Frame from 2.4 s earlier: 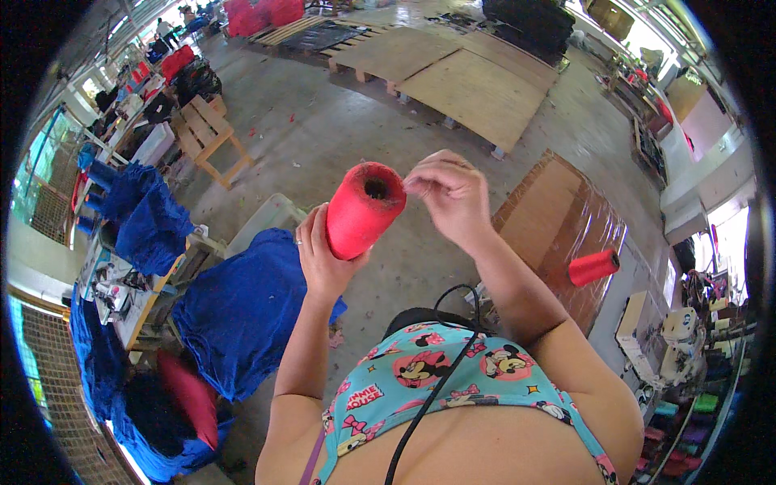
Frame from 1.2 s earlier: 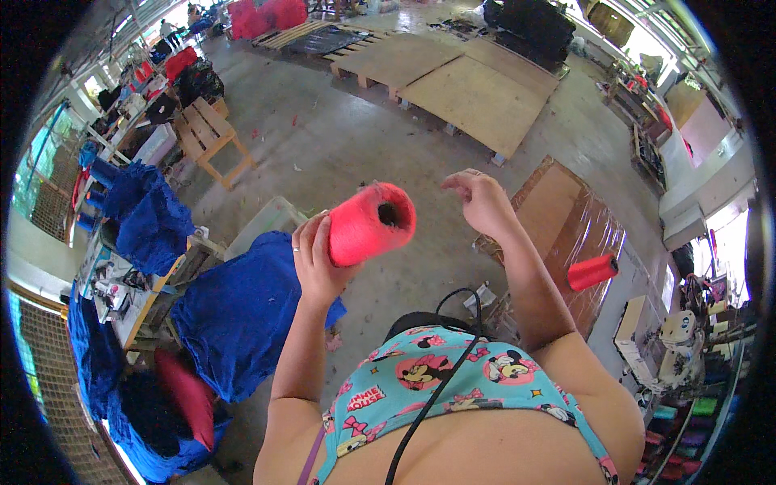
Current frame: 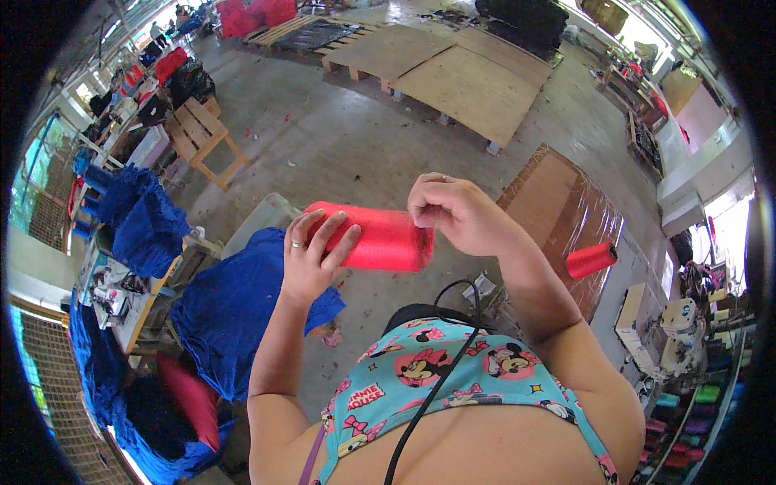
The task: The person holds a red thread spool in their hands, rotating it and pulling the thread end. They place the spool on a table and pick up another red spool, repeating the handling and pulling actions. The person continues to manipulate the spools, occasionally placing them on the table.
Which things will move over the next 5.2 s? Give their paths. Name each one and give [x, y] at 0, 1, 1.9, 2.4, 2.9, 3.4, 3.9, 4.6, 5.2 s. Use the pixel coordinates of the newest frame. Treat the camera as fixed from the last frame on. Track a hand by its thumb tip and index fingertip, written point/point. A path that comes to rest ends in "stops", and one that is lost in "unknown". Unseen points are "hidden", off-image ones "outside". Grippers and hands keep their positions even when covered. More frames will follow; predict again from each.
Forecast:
large red thread spool: [369, 238] [363, 231] [337, 239] [343, 239] [348, 216] [351, 211] [348, 205] [358, 206] [333, 210]
left hand: [343, 255]/[358, 229] [352, 256]/[342, 216] [311, 241]/[371, 229] [312, 257]/[378, 226] [321, 254]/[354, 210] [345, 248]/[351, 210] [349, 235]/[339, 203] [381, 229]/[342, 201] [329, 220]/[332, 209]
right hand: [423, 216]/[424, 214] [407, 221]/[409, 221] [399, 195]/[395, 182] [413, 199]/[409, 188] [390, 217]/[382, 208] [395, 209]/[395, 202] [430, 223]/[430, 211] [375, 203]/[377, 197] [427, 201]/[418, 193]

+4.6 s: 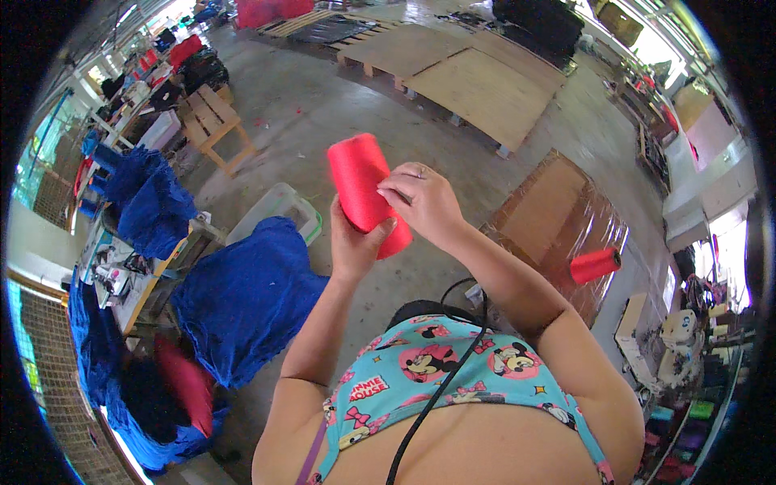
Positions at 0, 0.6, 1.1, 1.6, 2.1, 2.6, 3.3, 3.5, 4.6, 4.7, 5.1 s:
large red thread spool: [369, 196] [344, 198] [347, 194] [317, 204] [317, 205] [359, 207] [384, 204] [381, 199] [388, 194] [383, 197] [419, 221]
left hand: [391, 219]/[354, 191] [340, 208]/[343, 198] [342, 202]/[350, 197] [303, 214]/[329, 202] [343, 216]/[302, 212] [374, 223]/[349, 210] [402, 236]/[373, 209] [403, 235]/[348, 204] [408, 227]/[352, 195] [405, 227]/[350, 193] [416, 260]/[430, 208]
right hand: [386, 193]/[389, 187] [437, 196]/[428, 188] [401, 217]/[395, 207] [426, 227]/[415, 225] [352, 224]/[339, 187] [386, 176]/[360, 197] [379, 180]/[381, 162] [370, 185]/[383, 156] [381, 154]/[394, 136] [383, 154]/[400, 136] [433, 152]/[391, 142]

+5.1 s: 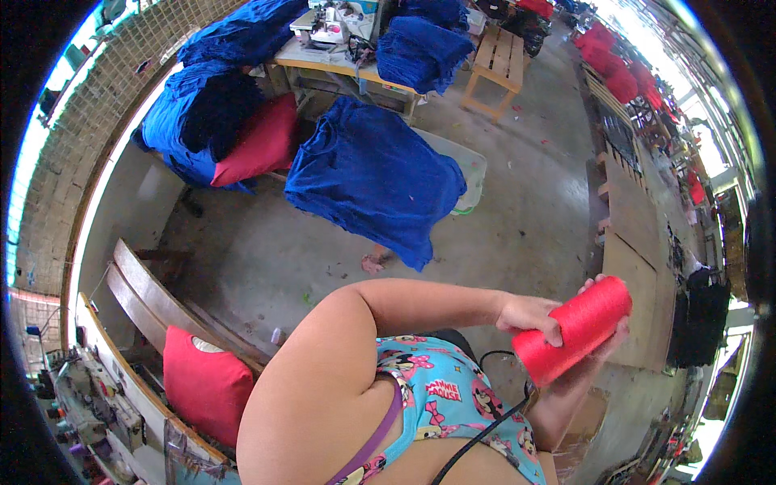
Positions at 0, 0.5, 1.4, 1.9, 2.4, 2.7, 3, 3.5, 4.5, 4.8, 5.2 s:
large red thread spool: [572, 330] [567, 315] [562, 289] [561, 302] [557, 306] [540, 250] [545, 271] [559, 322] [564, 320] [571, 303] [556, 301]
left hand: [557, 347]/[580, 332] [560, 339]/[570, 313] [518, 226]/[516, 230] [535, 333]/[556, 281] [534, 298]/[557, 324] [517, 271]/[534, 224] [517, 288]/[538, 247] [535, 307]/[553, 333] [550, 297]/[562, 321] [549, 272]/[584, 311] [546, 318]/[556, 302]
right hand: [626, 320]/[614, 278] [613, 300]/[611, 282] [605, 287]/[612, 286] [596, 285]/[608, 268] [607, 292]/[590, 254] [581, 284]/[584, 279] [561, 262]/[582, 269] [621, 307]/[606, 261] [632, 294]/[610, 263] [635, 310]/[613, 258] [604, 289]/[602, 270]

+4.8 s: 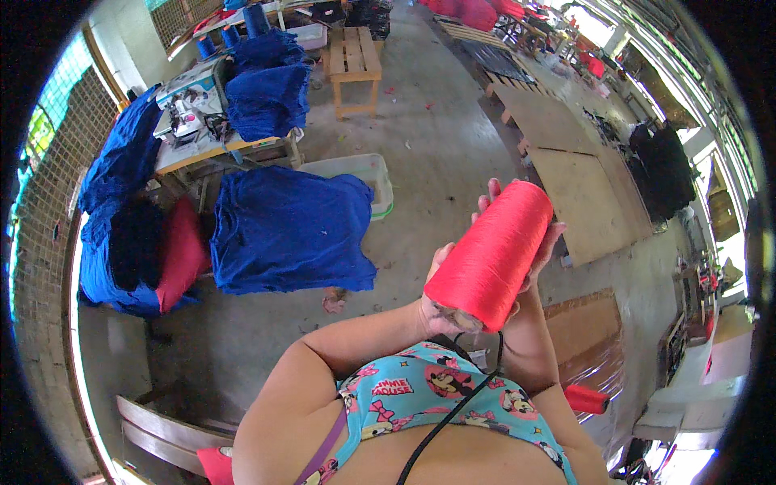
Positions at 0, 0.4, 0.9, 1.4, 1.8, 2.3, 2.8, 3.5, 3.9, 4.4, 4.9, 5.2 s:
large red thread spool: [493, 256] [484, 259] [488, 233] [487, 244] [488, 258] [502, 268] [517, 248] [530, 246] [533, 249] [539, 254] [560, 255] [558, 257]
left hand: [453, 243]/[512, 255] [477, 283]/[488, 257] [483, 278]/[498, 253] [444, 241]/[431, 201] [477, 302]/[472, 246] [481, 281]/[493, 274] [496, 287]/[521, 270] [435, 221]/[438, 235] [480, 249]/[481, 229] [492, 232]/[498, 219] [498, 239]/[496, 245] [498, 258]/[496, 259]
right hand: [567, 221]/[513, 188] [525, 220]/[517, 201] [544, 210]/[536, 205] [521, 209]/[531, 210] [509, 215]/[518, 202] [541, 232]/[527, 220] [557, 230]/[565, 232] [586, 232]/[564, 221] [588, 239]/[566, 221] [599, 250]/[582, 230] [617, 270]/[607, 236] [610, 280]/[613, 236]

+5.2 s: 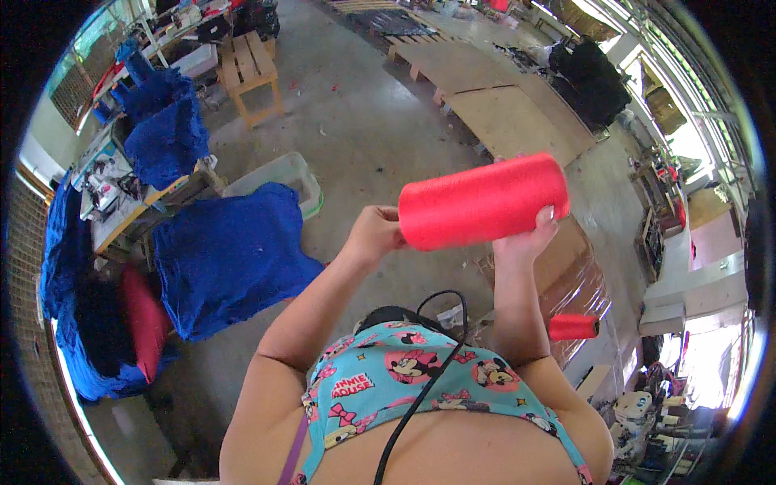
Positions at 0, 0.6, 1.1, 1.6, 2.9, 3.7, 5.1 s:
large red thread spool: [483, 202] [450, 254] [454, 241] [486, 207] [488, 209] [487, 220] [473, 212]
left hand: [422, 222]/[422, 223] [415, 263]/[432, 263] [410, 256]/[424, 247] [341, 232]/[335, 219] [358, 204]/[364, 189] [435, 210]/[434, 202] [387, 215]/[376, 190]
right hand: [551, 211]/[542, 161] [475, 304]/[503, 199] [512, 260]/[520, 172] [545, 197]/[522, 175] [540, 192]/[516, 172] [542, 197]/[509, 174] [500, 195]/[524, 170]

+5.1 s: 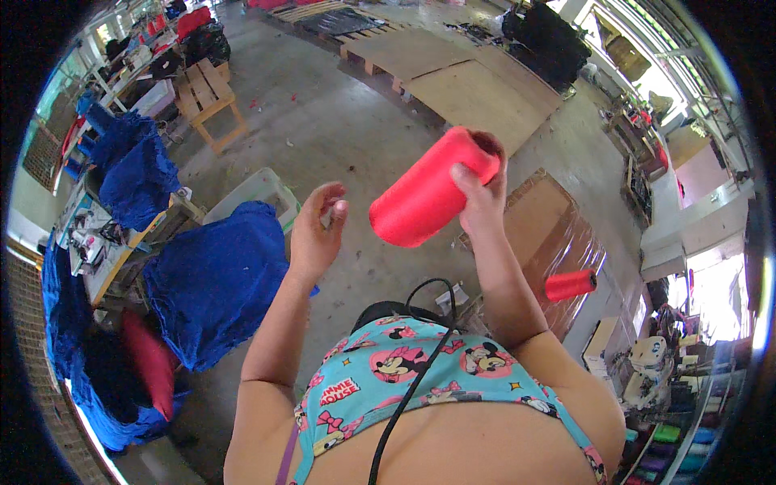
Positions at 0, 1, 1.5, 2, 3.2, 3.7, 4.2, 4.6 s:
large red thread spool: [434, 188] [387, 205] [374, 229] [382, 232] [359, 215] [366, 202] [374, 198] [386, 196]
left hand: [352, 208]/[338, 187] [376, 259]/[364, 185] [388, 271]/[364, 194] [389, 269]/[363, 200] [365, 243]/[353, 181] [382, 226]/[357, 168] [385, 227]/[358, 166] [411, 229]/[405, 177]
right hand: [457, 165]/[479, 136] [381, 193]/[401, 138] [375, 220]/[358, 177] [437, 176]/[438, 170] [444, 203]/[426, 196] [407, 200]/[407, 184] [426, 188]/[429, 166] [435, 168]/[433, 144]

